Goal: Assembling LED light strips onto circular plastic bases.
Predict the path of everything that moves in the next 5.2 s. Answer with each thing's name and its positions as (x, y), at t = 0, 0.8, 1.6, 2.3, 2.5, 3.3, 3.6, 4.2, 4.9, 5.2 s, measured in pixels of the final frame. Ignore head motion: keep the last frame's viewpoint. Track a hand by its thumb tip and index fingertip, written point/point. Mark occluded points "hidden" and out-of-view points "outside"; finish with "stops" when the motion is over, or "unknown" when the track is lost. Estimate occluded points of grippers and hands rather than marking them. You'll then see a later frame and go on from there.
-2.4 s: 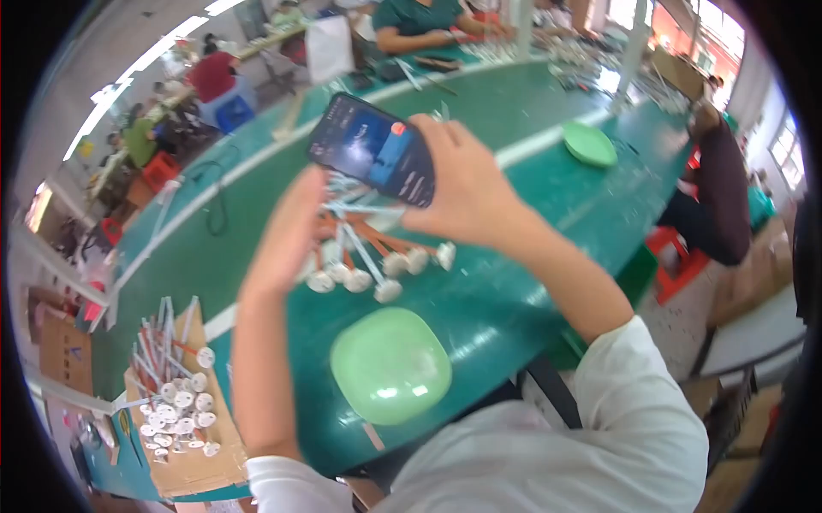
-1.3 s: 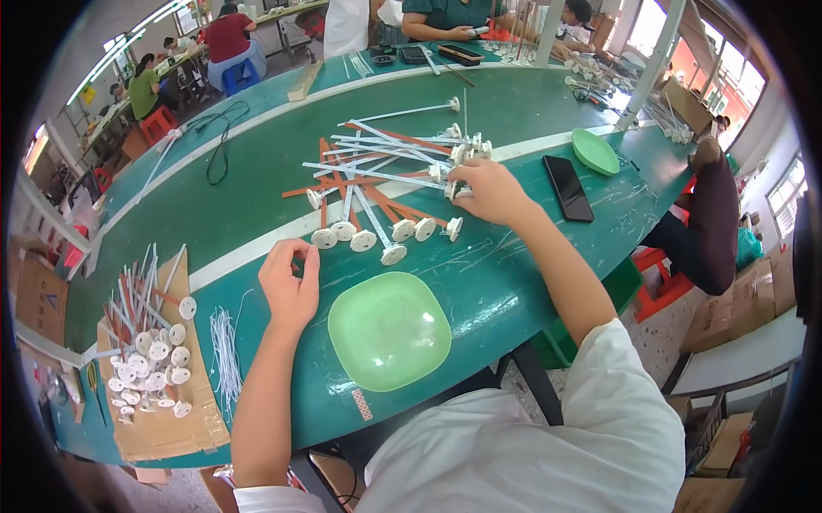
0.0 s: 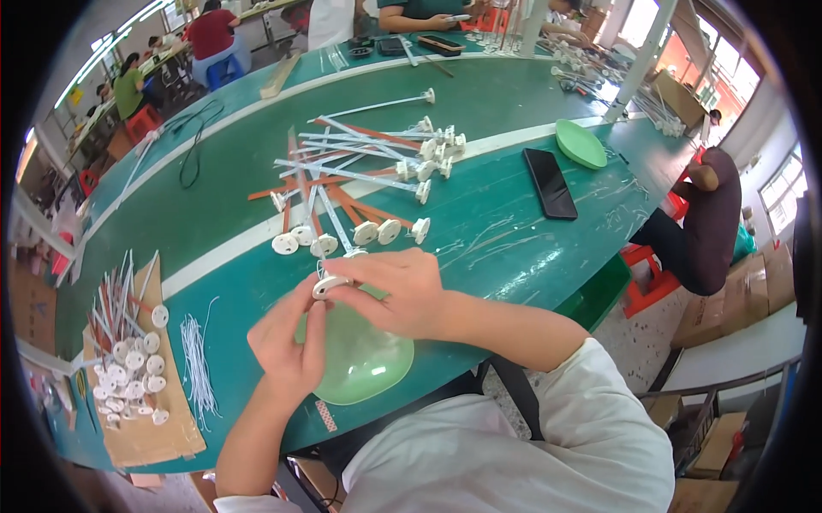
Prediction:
LED strip on round white base: (330, 285) (326, 293) (260, 274) (287, 274) (285, 275) (276, 282) (275, 282) (267, 281) (290, 291) (292, 288)
left hand: (316, 303)/(312, 276) (325, 312)/(316, 284) (266, 279)/(267, 243) (290, 275)/(301, 252) (286, 273)/(298, 250) (323, 299)/(294, 259) (322, 299)/(293, 260) (313, 292)/(286, 263) (333, 313)/(313, 271) (284, 300)/(287, 235)
right hand: (337, 297)/(325, 268) (337, 309)/(331, 291) (350, 351)/(319, 303) (357, 373)/(341, 362) (352, 377)/(338, 367) (342, 302)/(337, 284) (343, 302)/(337, 278) (338, 302)/(334, 299) (343, 295)/(341, 290) (345, 290)/(342, 285)

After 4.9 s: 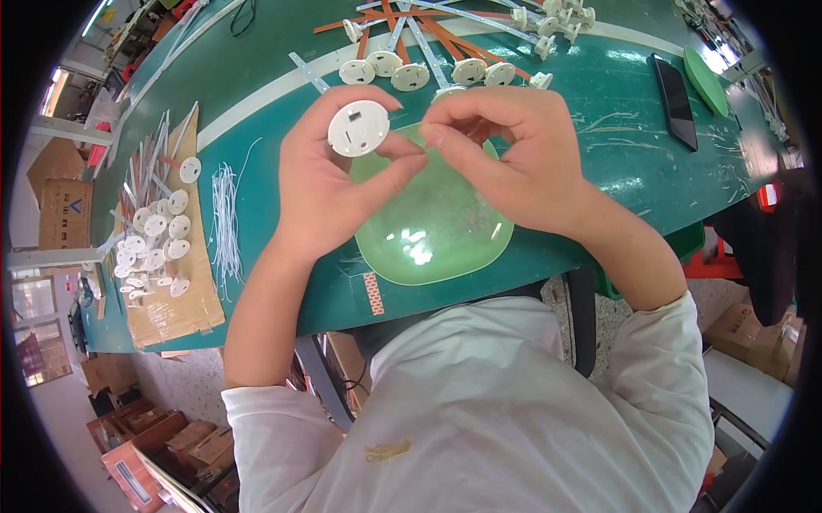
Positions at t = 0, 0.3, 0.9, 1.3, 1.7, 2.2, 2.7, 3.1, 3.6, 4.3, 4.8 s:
LED strip on round white base: (356, 124) (361, 111) (385, 132) (388, 152) (168, 113) hidden hidden hidden hidden hidden hidden
LED strip on round white base: (357, 72) (357, 72) (357, 72) (357, 72) (357, 72) (357, 72) (354, 75) (246, 114) (379, 94) (400, 132) (355, 114)
left hand: (412, 161)/(393, 100) (345, 121)/(363, 46) (399, 164)/(399, 85) (407, 176)/(410, 109) (203, 120)/(213, 103) (145, 202)/(124, 186) (367, 94)/(354, 63) (259, 121)/(259, 87) (383, 116)/(352, 78) (411, 151)/(416, 102) (388, 123)/(390, 79)
right hand: (434, 136)/(431, 130) (441, 128)/(437, 120) (443, 150)/(436, 140) (438, 178)/(432, 149) (445, 130)/(445, 105) (433, 149)/(441, 141) (490, 64)/(498, 50) (479, 68)/(480, 53) (423, 124)/(426, 77) (433, 140)/(423, 118) (451, 185)/(436, 155)

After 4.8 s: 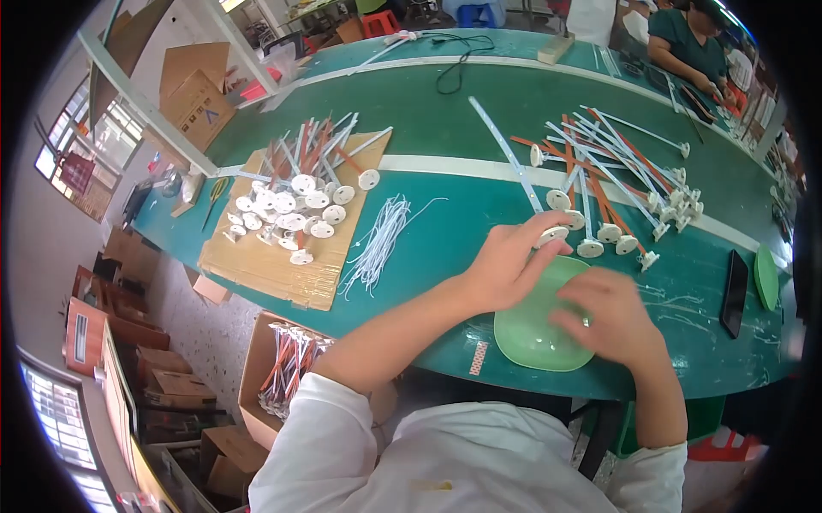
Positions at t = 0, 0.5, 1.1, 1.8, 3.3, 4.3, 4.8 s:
LED strip on round white base: (548, 231) (563, 244) (562, 249) (555, 248) (537, 244) (548, 255) (535, 254)
left hand: (557, 245)/(572, 218) (568, 263)/(578, 240) (559, 266)/(575, 244) (559, 262)/(569, 236) (565, 263)/(560, 248) (569, 272)/(569, 251) (560, 259)/(556, 249)
right hand: (570, 304)/(572, 280) (562, 351)/(552, 333) (563, 340)/(558, 334) (563, 300)/(560, 294) (582, 273)/(587, 264) (589, 268)/(587, 256) (580, 268)/(581, 261)

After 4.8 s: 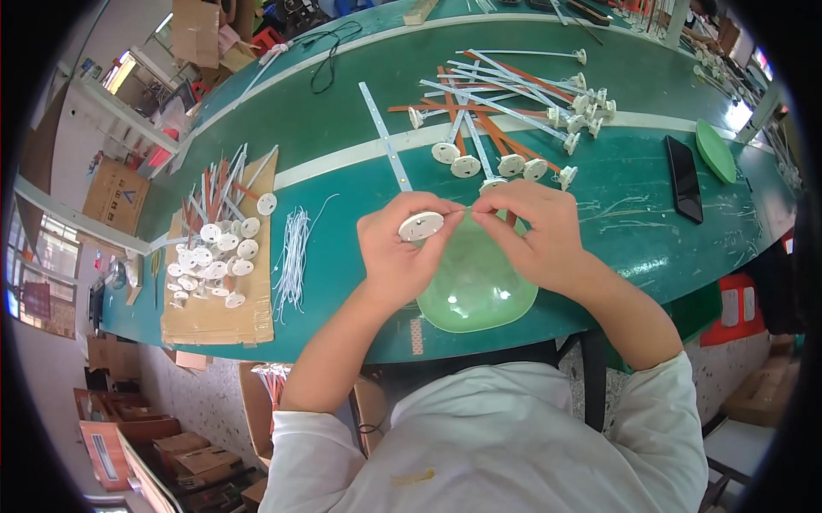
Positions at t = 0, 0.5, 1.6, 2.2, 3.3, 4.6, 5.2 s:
LED strip on round white base: (417, 222) (434, 226) (448, 214) (460, 208) (294, 176) hidden hidden
LED strip on round white base: (416, 117) (416, 117) (416, 117) (416, 117) (416, 117) (329, 247) (456, 244)
left hand: (456, 215)/(447, 207) (458, 223)/(458, 213) (459, 238)/(444, 176) (465, 230)/(463, 181) (300, 179)/(288, 156) (335, 263)/(337, 233) (459, 252)/(467, 230)
right hand: (483, 216)/(480, 209) (486, 221)/(483, 213) (488, 223)/(492, 218) (482, 230)/(477, 222) (466, 256)/(465, 255) (463, 291)/(469, 290) (473, 255)/(476, 233)

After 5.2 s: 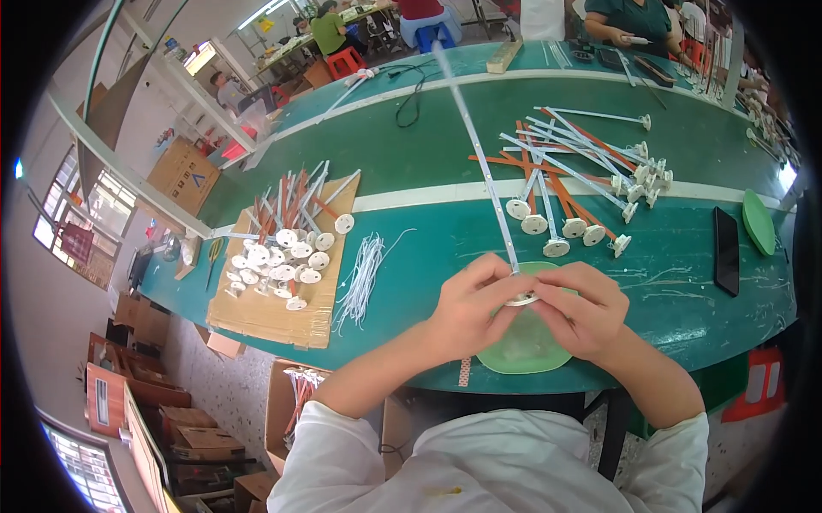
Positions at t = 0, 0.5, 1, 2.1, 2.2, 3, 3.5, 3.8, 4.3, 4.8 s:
LED strip on round white base: (519, 292) (515, 307) (511, 296) (494, 266) (497, 270) (486, 270) (480, 275) (479, 277) (516, 275) (515, 288)
left hand: (519, 300)/(530, 281) (508, 315)/(523, 289) (515, 305)/(522, 274) (508, 284)/(506, 255) (514, 289)/(509, 255) (507, 290)/(500, 256) (506, 287)/(497, 260) (507, 287)/(495, 262) (508, 297)/(515, 240) (518, 312)/(520, 262)
right hand: (532, 304)/(539, 285) (533, 313)/(525, 304) (529, 303)/(521, 289) (530, 287)/(526, 279) (534, 279)/(531, 269) (531, 282)/(524, 271) (524, 289)/(532, 264) (529, 293)/(527, 284) (538, 289)/(539, 286) (534, 303)/(534, 296)

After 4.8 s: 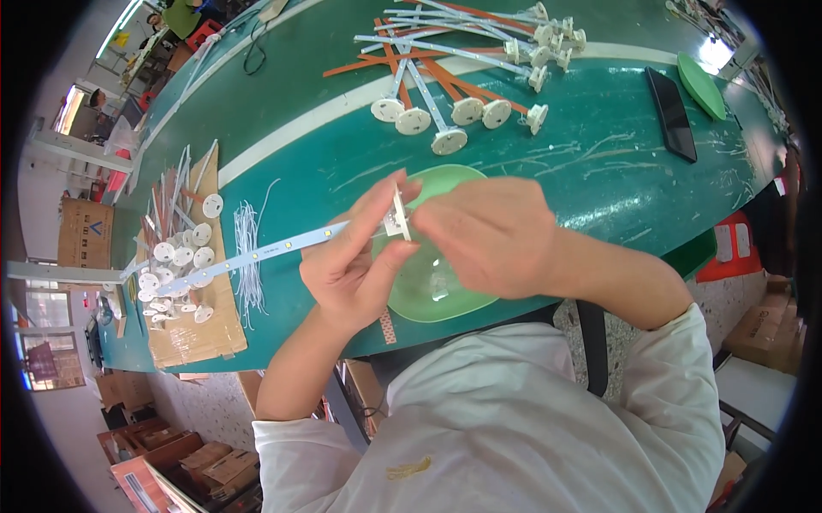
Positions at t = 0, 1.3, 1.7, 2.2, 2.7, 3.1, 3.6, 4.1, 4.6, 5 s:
LED strip on round white base: (393, 218) (382, 205) (367, 174) (116, 238) hidden hidden hidden hidden hidden hidden
LED strip on round white base: (388, 109) (388, 109) (388, 109) (388, 109) (388, 109) (381, 114) (229, 215) (395, 205) (394, 221) (400, 221)
left hand: (416, 243)/(391, 179) (398, 228)/(380, 169) (370, 197)/(376, 159) (133, 248)/(126, 228) (189, 183)/(177, 166) (383, 132)/(393, 101) (248, 229)/(242, 193) (398, 212)/(397, 164) (409, 232)/(407, 178) (414, 226)/(416, 174)
right hand: (432, 225)/(424, 219) (420, 218)/(412, 207) (427, 209)/(419, 194) (424, 239)/(421, 235) (419, 235)/(422, 228) (415, 243)/(418, 240) (417, 249)/(421, 242) (411, 219)/(417, 190) (421, 222)/(421, 206) (422, 218)/(420, 204)

